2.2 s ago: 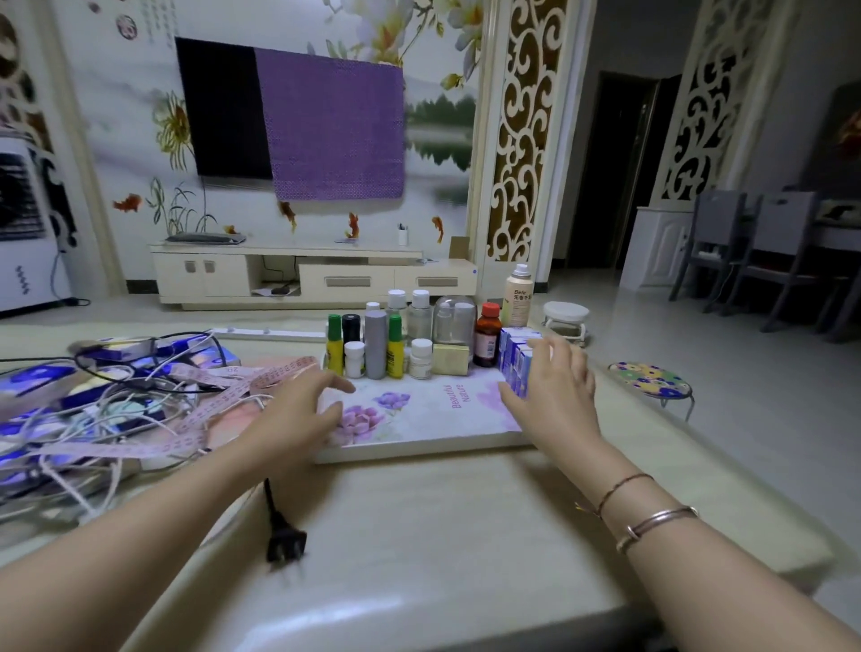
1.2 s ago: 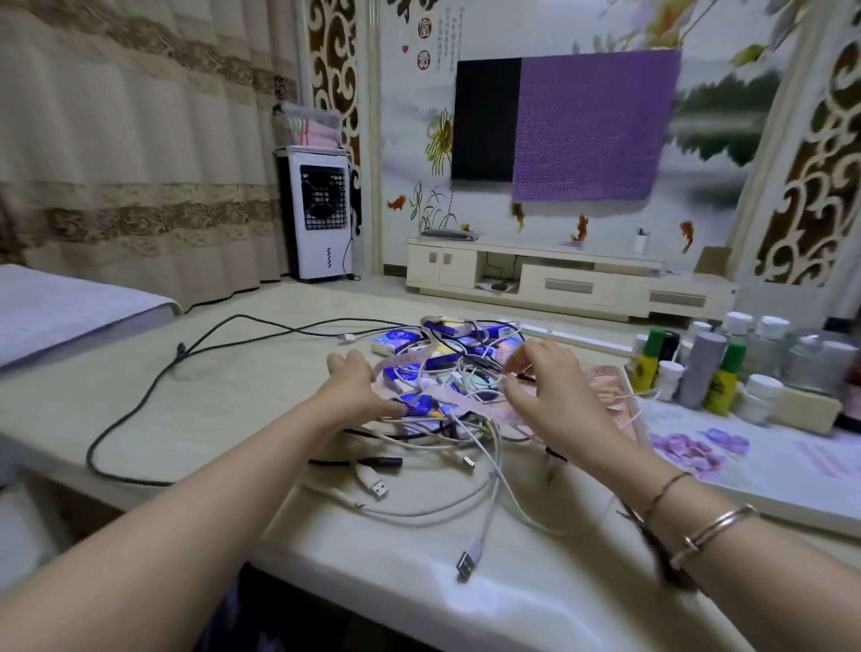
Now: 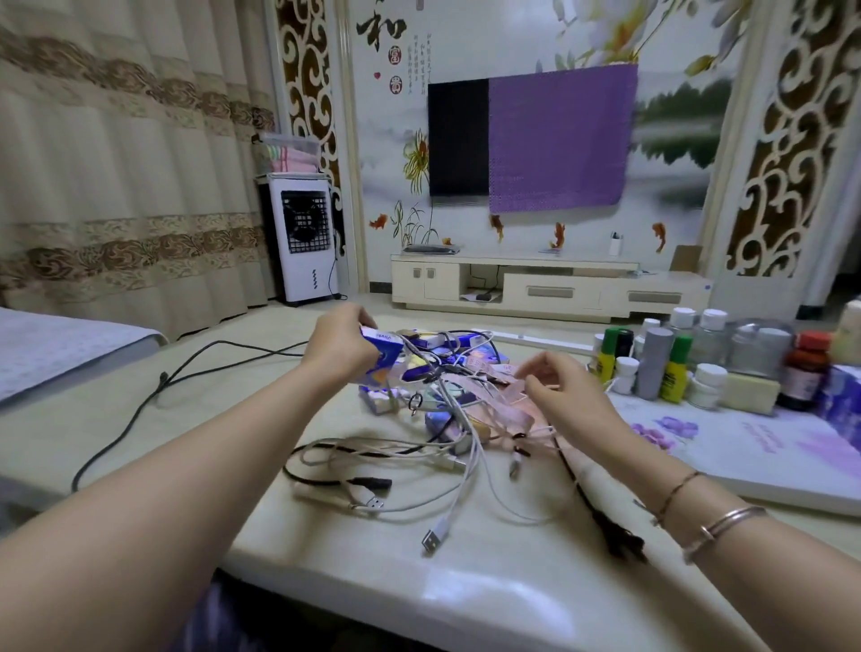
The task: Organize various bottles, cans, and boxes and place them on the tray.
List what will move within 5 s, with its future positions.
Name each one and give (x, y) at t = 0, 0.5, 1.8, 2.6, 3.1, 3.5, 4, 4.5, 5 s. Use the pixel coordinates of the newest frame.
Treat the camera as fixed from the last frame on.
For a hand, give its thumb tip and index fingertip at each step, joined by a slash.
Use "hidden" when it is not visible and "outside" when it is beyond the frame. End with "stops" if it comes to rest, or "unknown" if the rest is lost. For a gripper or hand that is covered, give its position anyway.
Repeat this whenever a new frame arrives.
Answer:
blue tissue pack: (382, 351) (657, 393) outside outside stops
blue and white tissue pack: hidden hidden (385, 388) (385, 388) (385, 388) (385, 379) (387, 386) (458, 339) (799, 407)
tangled bunch of black and white cables: (451, 410) (462, 401) (462, 401) (462, 401) (462, 401) (462, 401) (462, 401) (492, 416) (455, 400)
pink measuring tape: (498, 401) hidden (497, 412) (497, 412) (497, 412) (497, 412) (497, 412) (523, 411) (555, 414)
left hand: (368, 359)/(372, 333) (656, 394)/(673, 366) (598, 399)/(576, 414) (579, 440)/(594, 440) (551, 404)/(559, 395) (380, 395)/(382, 384) (418, 410)/(370, 377) (472, 372)/(446, 303) (792, 456)/(793, 350)
right hand: (528, 380)/(514, 377) (708, 380)/(705, 348) outside (726, 441)/(732, 430) (631, 415)/(633, 407) (579, 423)/(577, 421) (551, 418)/(547, 414) (573, 380)/(566, 376) (797, 392)/(788, 368)

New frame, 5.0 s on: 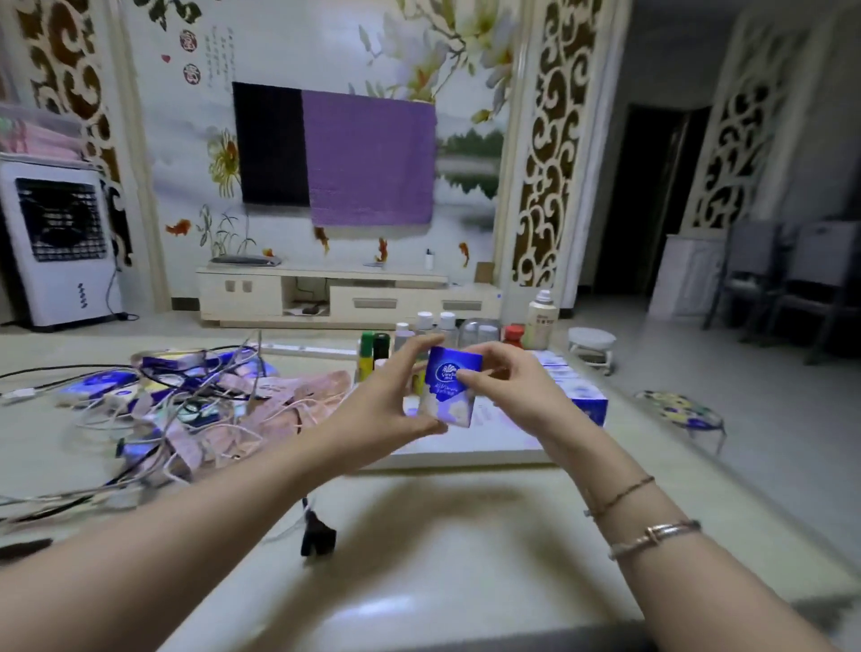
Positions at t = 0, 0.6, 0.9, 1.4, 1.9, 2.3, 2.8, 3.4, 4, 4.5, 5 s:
blue and white tissue pack: (452, 386) (575, 413) (574, 417) (566, 418) (550, 396) (599, 421) stops
tangled bunch of black and white cables: (182, 430) (182, 430) (182, 430) (182, 430) (182, 430) (182, 430) (182, 430) (193, 438) (221, 440) (224, 444) (219, 449)
pink measuring tape: (242, 423) (242, 423) (242, 423) (242, 423) (242, 423) (242, 423) (206, 412) (199, 424) (228, 425) (228, 446) (237, 445)
left hand: (449, 426)/(449, 340) (450, 448)/(452, 452) (450, 448)/(452, 453) (450, 447)/(452, 451) (429, 422)/(438, 435) (262, 389)/(275, 388) (115, 443)/(110, 438) (163, 437)/(142, 452) (184, 450)/(189, 450) (189, 445)/(194, 441) (195, 453)/(198, 451)
right hand: (457, 374)/(456, 355) (595, 407)/(571, 390) (566, 406)/(601, 382) (552, 405)/(597, 372) (532, 395)/(560, 360) (379, 391)/(389, 370) (271, 385)/(266, 377) (275, 392)/(269, 390) (278, 416)/(272, 414) (255, 458)/(248, 459) (250, 468)/(241, 449)

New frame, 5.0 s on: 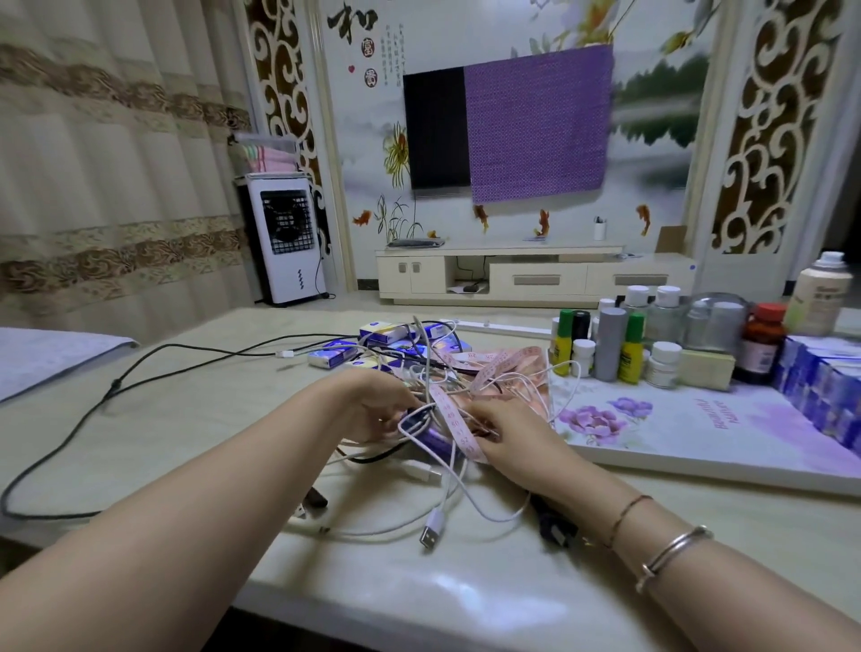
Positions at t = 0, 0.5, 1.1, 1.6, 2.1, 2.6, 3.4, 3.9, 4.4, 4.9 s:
yellow and blue tissue pack: (430, 438) (363, 366) (670, 358) (746, 367) (761, 354) (763, 345) (755, 347) (745, 349) stops
light blue tissue pack: hidden hidden hidden hidden hidden hidden (454, 341) (444, 344) (436, 346) (495, 306)
tangled bunch of black and white cables: (430, 417) (418, 420) (404, 394) (404, 394) (404, 394) (404, 394) (404, 394) (404, 394) (407, 401) (394, 403)
pink measuring tape: (457, 417) (458, 400) (473, 384) (473, 384) (473, 384) (473, 384) (473, 384) (473, 384) (473, 384) (424, 412)
left hand: (418, 418)/(422, 417) (363, 346)/(361, 322) (601, 361)/(590, 349) (541, 374)/(535, 355) (550, 376)/(536, 356) (535, 379)/(523, 372) (528, 386)/(509, 390) (430, 330)/(435, 337) (397, 334)/(405, 338) (462, 353)/(467, 357)
right hand: (466, 440)/(455, 421) (482, 387)/(468, 378) (701, 357)/(688, 341) (771, 353)/(771, 342) (748, 377)/(745, 371) (742, 371)/(738, 358) (707, 369)/(707, 355) (502, 309)/(493, 314) (436, 343)/(465, 351) (511, 320)/(518, 309)

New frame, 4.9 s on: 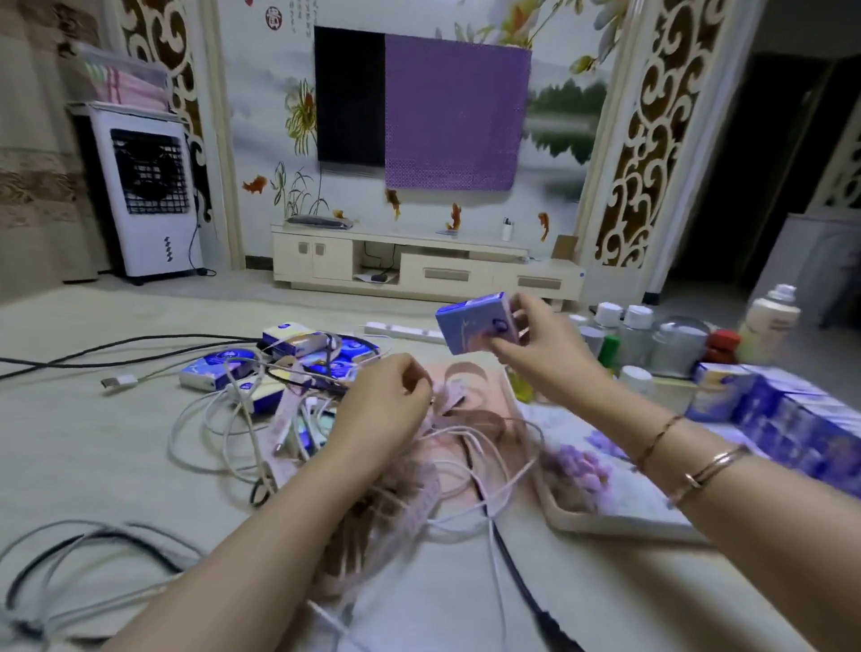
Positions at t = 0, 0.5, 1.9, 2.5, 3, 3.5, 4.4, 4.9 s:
light blue tissue pack: (478, 324) (746, 417) (757, 389) stops
blue and white tissue pack: (352, 352) (352, 352) (352, 352) (352, 352) (349, 348) (413, 304) (726, 412) (732, 401)
pink measuring tape: (397, 497) (323, 492) stops
left hand: (421, 381)/(427, 385) (526, 406)/(507, 392) (505, 354)/(503, 357) (224, 324)/(238, 307) (281, 347)/(288, 341) (358, 316)/(355, 319) (531, 403)/(491, 384) (526, 403)/(510, 383)
right hand: (486, 341)/(495, 326) (746, 407)/(739, 392) (641, 395)/(644, 392) (342, 353)/(340, 349) (332, 372)/(347, 375) (389, 303)/(397, 301) (741, 410)/(738, 401) (738, 417)/(735, 414)

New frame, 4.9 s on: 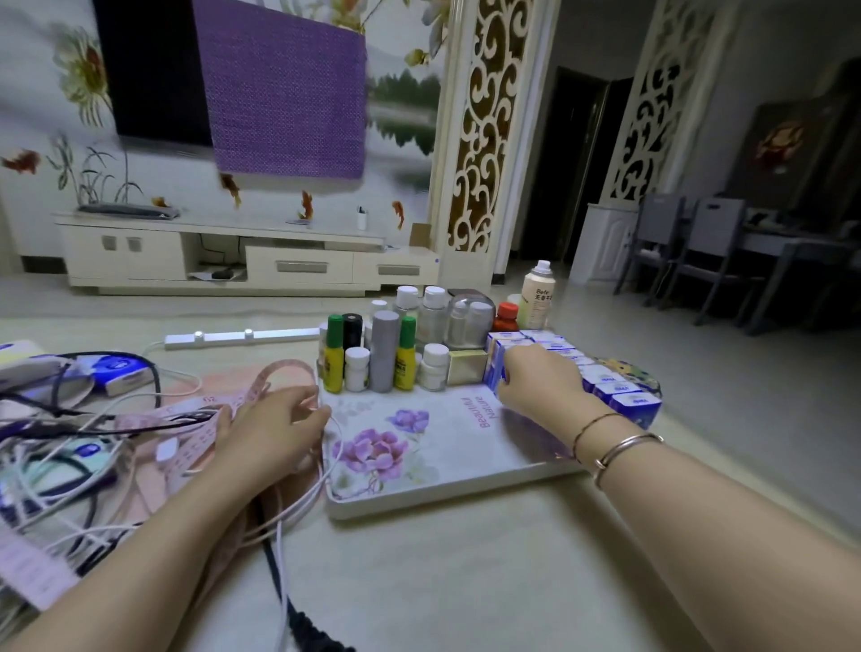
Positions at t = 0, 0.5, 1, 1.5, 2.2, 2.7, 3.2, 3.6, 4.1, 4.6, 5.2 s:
yellow and blue tissue pack: (19, 363) (19, 363) (19, 363) outside (459, 333) (517, 385) (512, 392) (522, 384) hidden hidden hidden
left hand: (325, 395)/(314, 376) (253, 369)/(264, 361) outside outside (261, 375)/(267, 368) (304, 401)/(296, 385) (304, 404)/(300, 398) (306, 406)/(306, 402) (297, 396)/(303, 392) outside outside
right hand: (511, 376)/(508, 374) (460, 360)/(461, 366) (77, 363)/(67, 369) outside/(11, 334) (435, 324)/(466, 298) (503, 378)/(521, 324) (496, 361)/(500, 377) (501, 395)/(512, 408) (499, 393)/(506, 405) (208, 354)/(217, 370) outside

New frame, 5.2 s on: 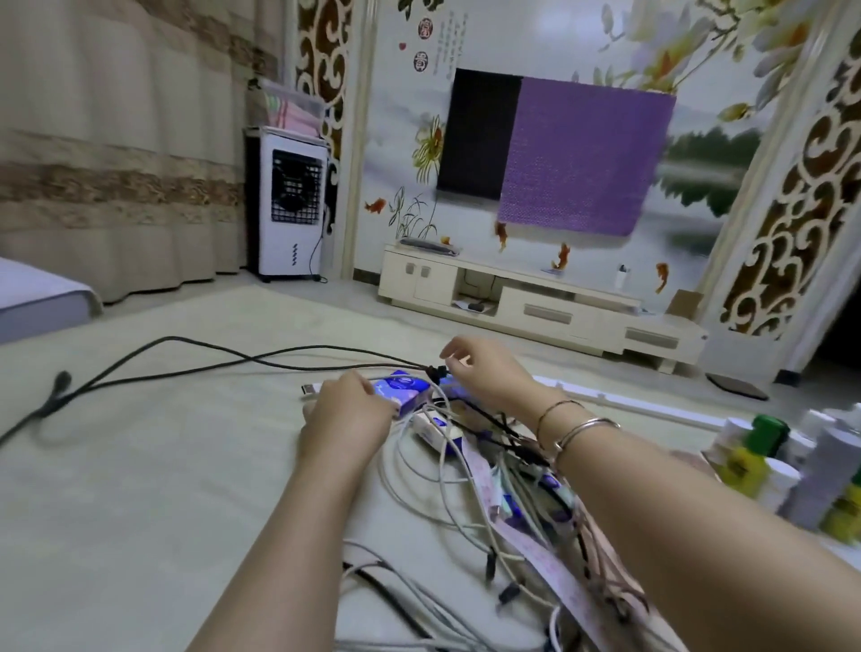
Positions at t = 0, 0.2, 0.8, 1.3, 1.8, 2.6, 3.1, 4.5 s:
blue tissue pack: (400, 393) (389, 390) (526, 349) outside outside outside outside hidden
blue tissue pack: (523, 403) (523, 403) (523, 403) (523, 403) (523, 403) (523, 403) hidden outside
left hand: (375, 400)/(374, 389) (372, 401)/(366, 384) (418, 405)/(419, 368) (655, 418)/(672, 394) (730, 525)/(685, 498) (714, 530)/(673, 498) (590, 431)/(597, 434) (776, 500)/(753, 483)
right hand: (450, 359)/(441, 358) (411, 363)/(404, 367) (538, 341)/(531, 320) outside outside outside (825, 493)/(852, 522) outside

